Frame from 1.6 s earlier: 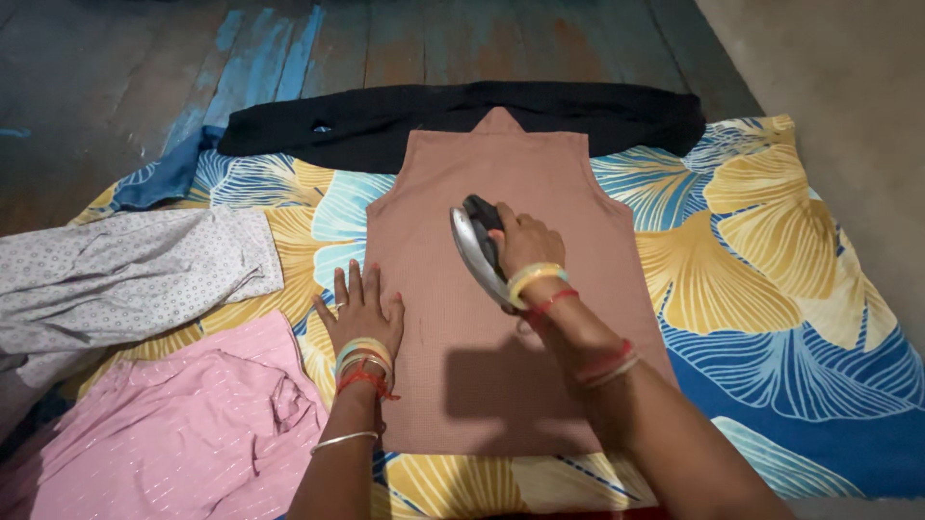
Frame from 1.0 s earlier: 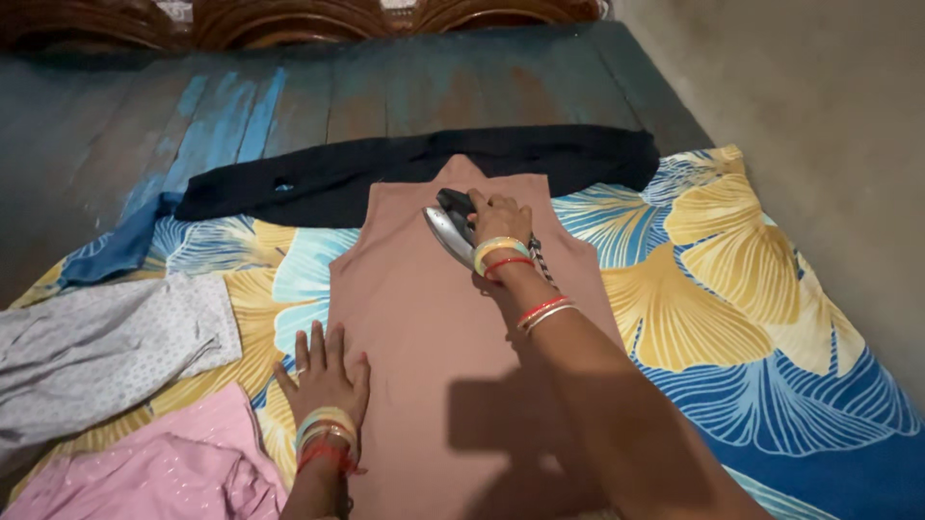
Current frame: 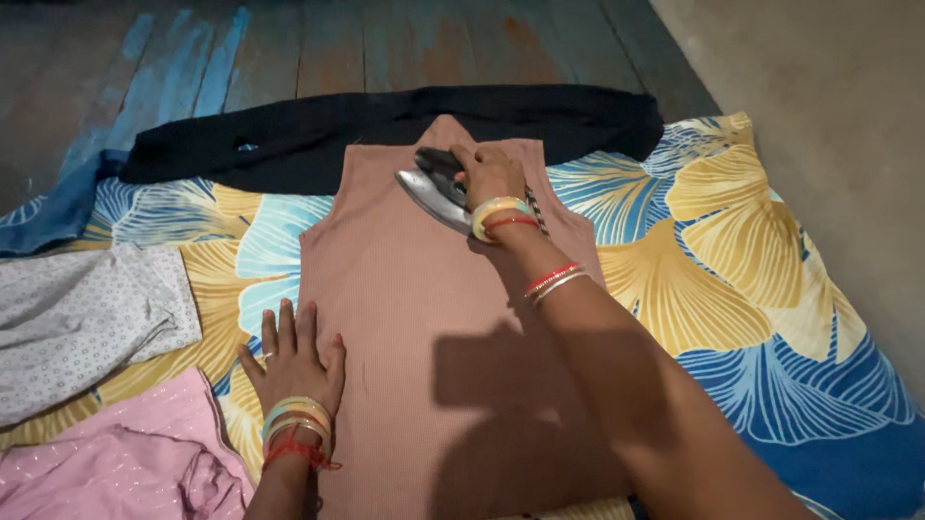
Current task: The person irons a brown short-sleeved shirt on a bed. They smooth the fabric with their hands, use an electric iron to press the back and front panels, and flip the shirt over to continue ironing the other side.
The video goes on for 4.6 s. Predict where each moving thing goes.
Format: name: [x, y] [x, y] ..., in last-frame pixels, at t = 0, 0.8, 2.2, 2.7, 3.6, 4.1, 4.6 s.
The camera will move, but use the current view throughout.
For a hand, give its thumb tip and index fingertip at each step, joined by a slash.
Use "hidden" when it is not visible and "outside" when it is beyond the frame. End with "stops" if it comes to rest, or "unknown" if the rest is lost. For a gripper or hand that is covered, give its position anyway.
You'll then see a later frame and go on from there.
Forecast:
black and silver electric iron: [444, 191] [450, 171] [473, 175] [474, 185] [427, 170] [492, 181] [510, 188]
left hand: [333, 339]/[305, 303] [336, 340]/[306, 302] [336, 340]/[307, 305] [357, 271]/[337, 243] [356, 206]/[350, 182] [445, 238]/[428, 200] [475, 264]/[456, 227]
right hand: [467, 186]/[455, 148] [471, 155]/[466, 129] [487, 153]/[489, 130] [489, 167]/[488, 146] [447, 151]/[437, 125] [512, 162]/[510, 139] [524, 168]/[537, 160]

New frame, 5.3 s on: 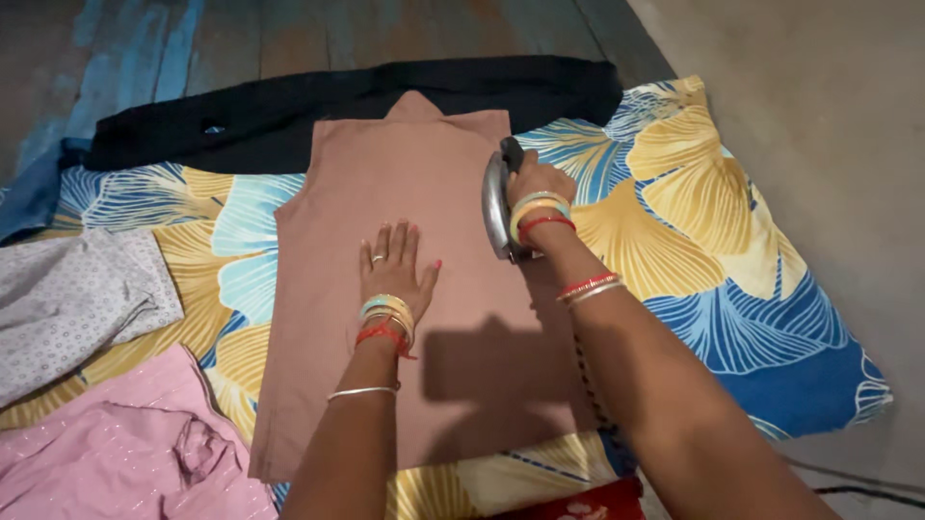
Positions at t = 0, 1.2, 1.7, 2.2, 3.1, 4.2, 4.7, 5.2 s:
black and silver electric iron: [507, 202] [526, 230] [528, 278] [493, 260] [467, 309] [428, 278] [455, 254] [447, 225]
left hand: [437, 265]/[414, 226] [434, 325]/[409, 283] [431, 324]/[406, 282] [431, 326]/[406, 285] [408, 329]/[393, 291] [322, 344]/[328, 327] [328, 346]/[333, 333] [336, 345]/[333, 332]
right hand: [512, 172]/[532, 164] [535, 207]/[554, 194] [535, 252]/[554, 239] [499, 234]/[518, 223] [467, 291]/[483, 268] [409, 260]/[429, 252] [448, 227]/[470, 224] [448, 199]/[451, 184]

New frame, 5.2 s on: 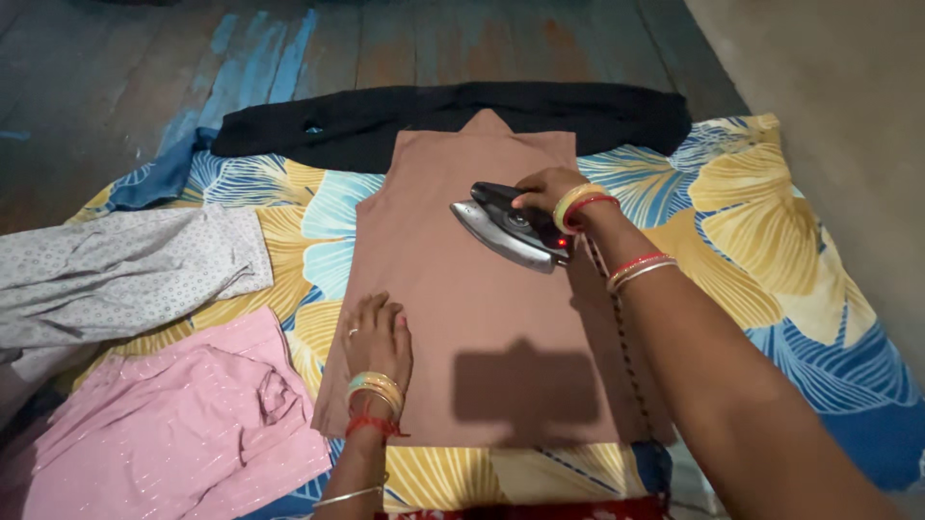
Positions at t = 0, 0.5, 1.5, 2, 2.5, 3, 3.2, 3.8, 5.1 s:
black and silver electric iron: [510, 228] [483, 216] [493, 213] [496, 212] [455, 225] [483, 231] [484, 232] [477, 242] [490, 263]
left hand: [401, 319]/[399, 309] [407, 322]/[400, 304] [513, 334]/[501, 288] [521, 339]/[511, 296] [528, 349]/[523, 312] [544, 387]/[533, 332] [564, 417]/[556, 355] [570, 417]/[564, 354] [570, 410]/[565, 353]
right hand: [514, 205]/[518, 193] [489, 192]/[488, 181] [498, 191]/[491, 178] [502, 191]/[494, 179] [455, 204]/[448, 189] [487, 208]/[482, 195] [488, 209]/[484, 198] [482, 218]/[478, 206] [498, 243]/[488, 230]

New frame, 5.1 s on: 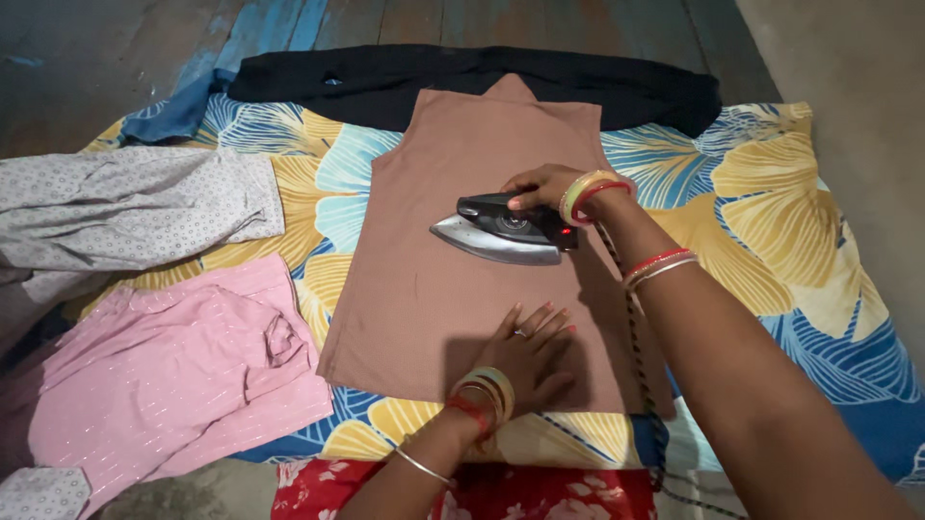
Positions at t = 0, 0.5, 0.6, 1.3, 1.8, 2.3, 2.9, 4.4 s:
black and silver electric iron: [502, 230] [481, 233] [486, 229] [494, 217] [493, 192] [492, 202] [478, 211] [501, 187]
left hand: [570, 381]/[570, 325] [569, 381]/[568, 326] [569, 381]/[568, 326] [569, 381]/[568, 327] [567, 381]/[568, 325] [570, 383]/[572, 328] [573, 389]/[580, 335] [574, 394]/[589, 339]
right hand: [511, 208]/[502, 196] [489, 210]/[485, 197] [493, 205]/[491, 194] [503, 190]/[504, 182] [499, 164]/[503, 157] [498, 175]/[500, 164] [482, 186]/[484, 176] [504, 157]/[508, 154]

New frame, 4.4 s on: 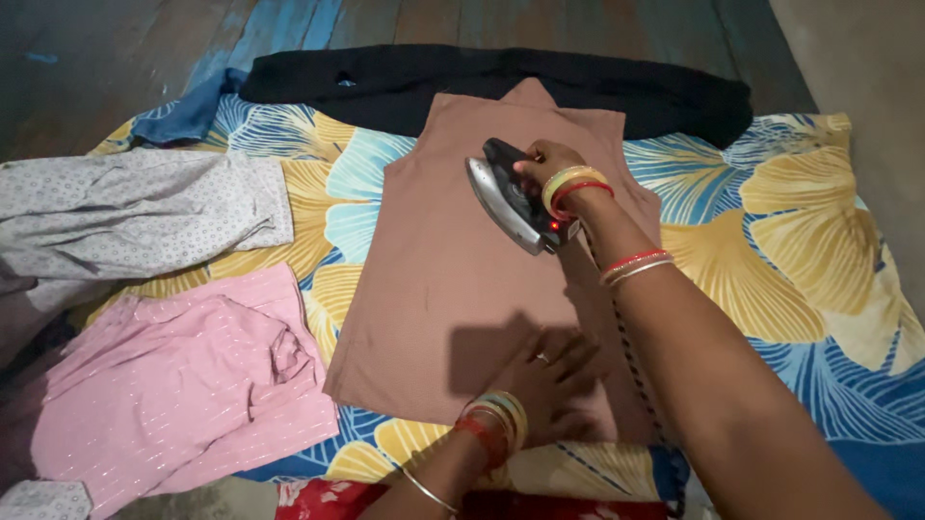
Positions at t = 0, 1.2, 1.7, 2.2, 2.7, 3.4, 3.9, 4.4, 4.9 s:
black and silver electric iron: [513, 198] [574, 212] [573, 196] [574, 235] [573, 212] [552, 171] [574, 204] [586, 164] [597, 166]
left hand: [587, 421]/[603, 364] [540, 322]/[517, 273] [540, 321]/[518, 274] [539, 324]/[519, 274] [542, 322]/[522, 274] [540, 325]/[519, 274] [545, 312]/[523, 265] [547, 284]/[523, 238] [548, 281]/[522, 231]
right hand: [517, 167]/[522, 163] [583, 178]/[591, 178] [581, 160]/[588, 163] [584, 203]/[590, 204] [581, 177]/[590, 183] [557, 139]/[572, 134] [579, 170]/[596, 165] [594, 130]/[613, 117] [608, 135]/[630, 125]

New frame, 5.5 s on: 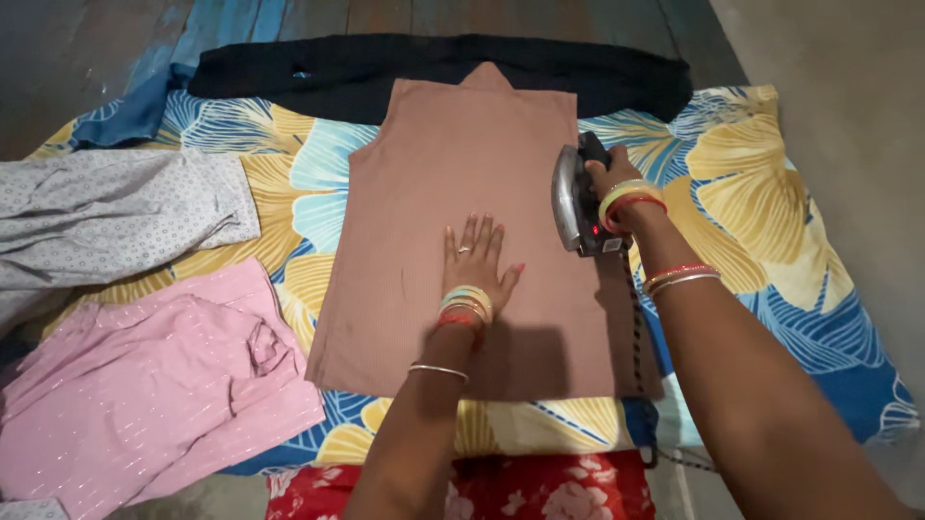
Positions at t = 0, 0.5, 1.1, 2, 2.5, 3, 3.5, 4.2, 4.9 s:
black and silver electric iron: [584, 196] [574, 227] [551, 212] [503, 191] [448, 228] [425, 195] [407, 215] [395, 198] [412, 137]
left hand: [520, 265]/[499, 221] [469, 256]/[441, 216] [460, 259]/[432, 221] [454, 257]/[431, 222] [385, 248]/[369, 216] [370, 234]/[351, 214] [345, 199]/[344, 206] [343, 202]/[332, 192] [385, 196]/[366, 170]
right hand: [593, 165]/[610, 156] [584, 194]/[603, 191] [555, 178]/[574, 179] [509, 155]/[527, 153] [447, 195]/[462, 191] [421, 162]/[436, 159] [404, 184]/[419, 176] [394, 170]/[408, 160] [408, 107]/[422, 97]

